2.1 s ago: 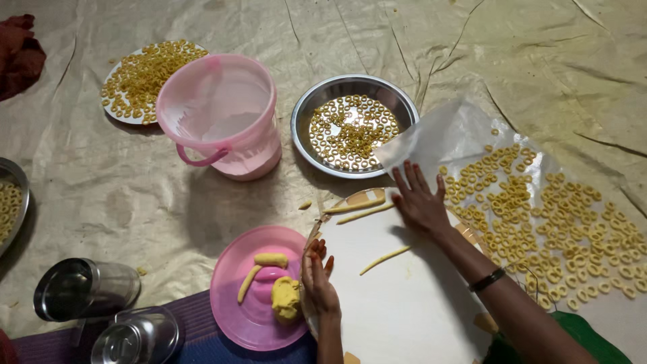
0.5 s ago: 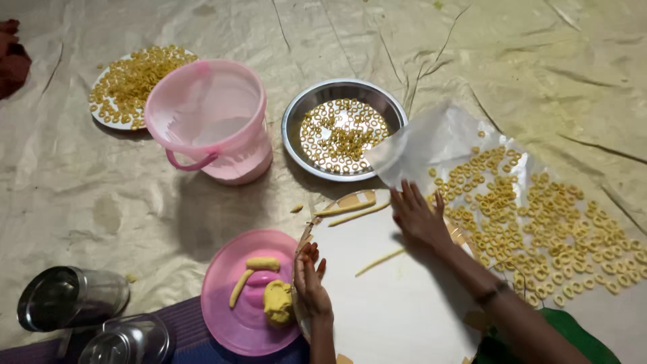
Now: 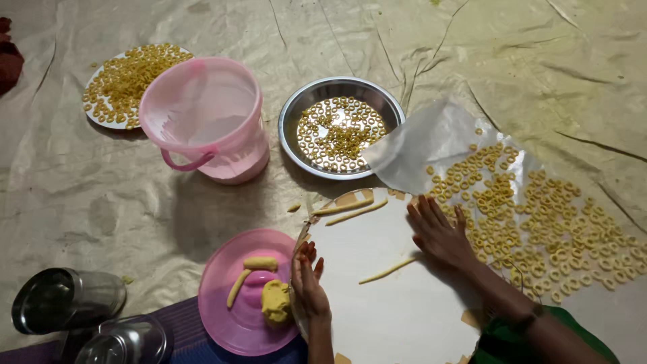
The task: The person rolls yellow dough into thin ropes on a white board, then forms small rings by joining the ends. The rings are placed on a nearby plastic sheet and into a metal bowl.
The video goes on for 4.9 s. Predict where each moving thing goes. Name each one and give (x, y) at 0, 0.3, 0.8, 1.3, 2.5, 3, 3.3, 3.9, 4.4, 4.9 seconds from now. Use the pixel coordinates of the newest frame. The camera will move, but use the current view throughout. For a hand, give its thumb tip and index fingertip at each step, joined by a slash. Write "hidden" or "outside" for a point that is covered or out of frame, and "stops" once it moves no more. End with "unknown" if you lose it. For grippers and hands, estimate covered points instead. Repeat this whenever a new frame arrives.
thin yellow dough rope: (404, 264) (406, 259) (406, 257) (407, 249) (401, 252) (398, 253) (409, 241) (401, 263) (402, 267) (409, 241)
right hand: (415, 239)/(413, 209) (410, 226)/(409, 198) (415, 224)/(414, 197) (411, 206)/(414, 178) (337, 262)/(331, 230) (337, 260)/(330, 231) (335, 222)/(331, 192) (339, 281)/(332, 248) (343, 292)/(334, 258) (344, 220)/(340, 191)

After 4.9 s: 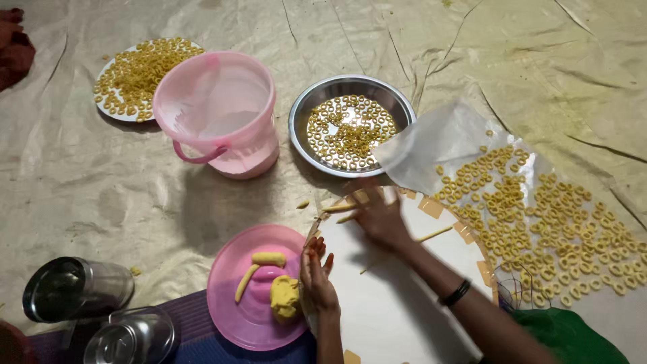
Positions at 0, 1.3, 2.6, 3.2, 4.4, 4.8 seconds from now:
thin yellow dough rope: (419, 240) (407, 267) (415, 261) (419, 267) (405, 263) (405, 248)
right hand: (354, 217)/(350, 188) (412, 245)/(408, 216) (354, 278)/(347, 245) (363, 302)/(354, 266) (405, 237)/(400, 207) (399, 222)/(399, 191)

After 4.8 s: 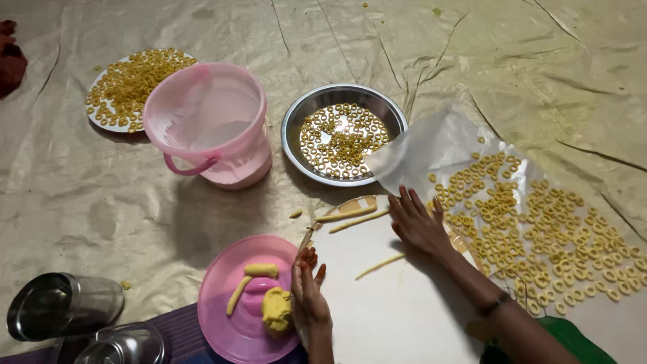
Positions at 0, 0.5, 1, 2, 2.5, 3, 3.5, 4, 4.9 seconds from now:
thin yellow dough rope: (399, 257) (429, 265) (409, 274) (399, 264) (404, 259) (401, 261) (389, 275) (391, 254) (325, 190)
right hand: (393, 231)/(392, 199) (367, 251)/(366, 218) (356, 248)/(356, 216) (352, 242)/(351, 213) (351, 222)/(351, 193) (349, 246)/(346, 217) (395, 236)/(393, 209) (388, 213)/(385, 185) (419, 231)/(427, 202)

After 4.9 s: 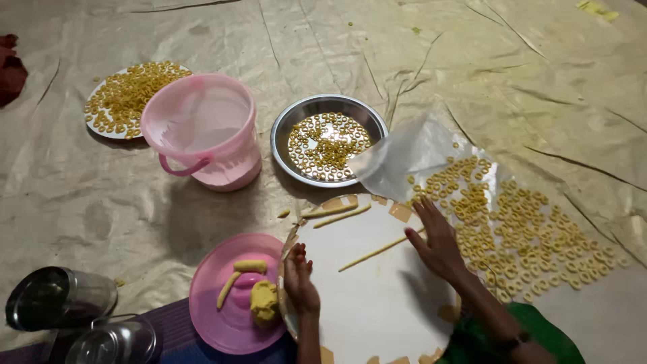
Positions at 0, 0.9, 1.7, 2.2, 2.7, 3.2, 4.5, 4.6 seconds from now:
thin yellow dough rope: (382, 249) (382, 249) (382, 249) (382, 249) (364, 244) (377, 254) (364, 253) (364, 254)
left hand: (298, 257)/(297, 244) (295, 244)/(293, 241) (301, 234)/(299, 229) (319, 282)/(314, 274) (329, 255)/(327, 245) (334, 269)/(335, 256) (339, 261)/(348, 253) (334, 261)/(344, 252)
right hand: (409, 231)/(417, 204) (423, 210)/(411, 207) (426, 198)/(420, 188) (377, 244)/(386, 237) (372, 244)/(373, 239) (361, 272)/(357, 264) (362, 255)/(358, 246) (358, 259)/(354, 255)

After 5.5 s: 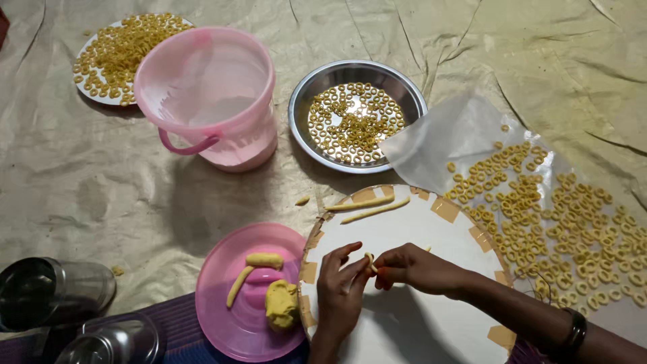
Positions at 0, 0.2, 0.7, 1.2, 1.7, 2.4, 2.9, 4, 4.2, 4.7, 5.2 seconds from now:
thin yellow dough rope: (380, 267) (379, 270) (378, 270) (389, 264) hidden hidden (413, 273) (412, 275) (410, 268) (408, 273) (396, 271)
small yellow dough ring: (370, 264) (370, 266) (368, 266) (360, 256) (357, 259) (354, 259) (372, 265) (368, 261) (354, 261) (348, 266) (343, 272)
left hand: (368, 271)/(370, 256) (367, 275)/(368, 261) (366, 274)/(364, 265) (361, 261)/(366, 259) (350, 261)/(358, 259) (345, 257)/(356, 250) (361, 265)/(376, 270) (366, 267)/(365, 262) (355, 269)/(352, 263) (356, 266)/(356, 254) (382, 270)/(386, 257)
right hand: (380, 278)/(377, 284) (378, 279)/(376, 288) (382, 275)/(381, 278) (390, 264)/(388, 269) (388, 266)/(386, 274) (392, 266)/(388, 265) (385, 261)/(382, 249) (393, 252)/(385, 246) (399, 252)/(393, 247) (420, 270)/(409, 260) (405, 276)/(403, 266)

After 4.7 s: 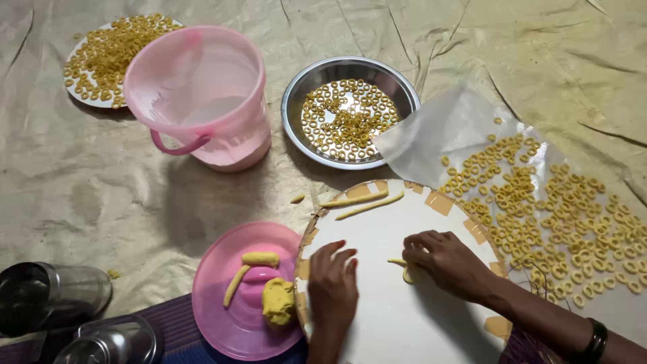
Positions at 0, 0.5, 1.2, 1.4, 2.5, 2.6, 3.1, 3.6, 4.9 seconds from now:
thin yellow dough rope: (405, 269) (392, 268) (380, 258) (377, 258) (382, 274) (383, 276) (406, 278) stops
small yellow dough ring: hidden hidden hidden hidden (375, 267) (377, 269) (361, 250) (360, 253) (352, 267)
left hand: (354, 263)/(353, 252) (378, 267)/(382, 254) (364, 262)/(377, 263) (355, 258)/(367, 258) (374, 278)/(374, 263) (375, 280)/(375, 266) (352, 257)/(363, 250) (354, 266)/(357, 259) (341, 261)/(354, 254)
right hand: (417, 266)/(406, 257) (402, 272)/(400, 263) (387, 269)/(385, 262) (382, 271)/(378, 264) (382, 286)/(380, 287) (383, 285)/(386, 288) (390, 261)/(387, 267) (391, 263)/(388, 272) (391, 266)/(390, 274)

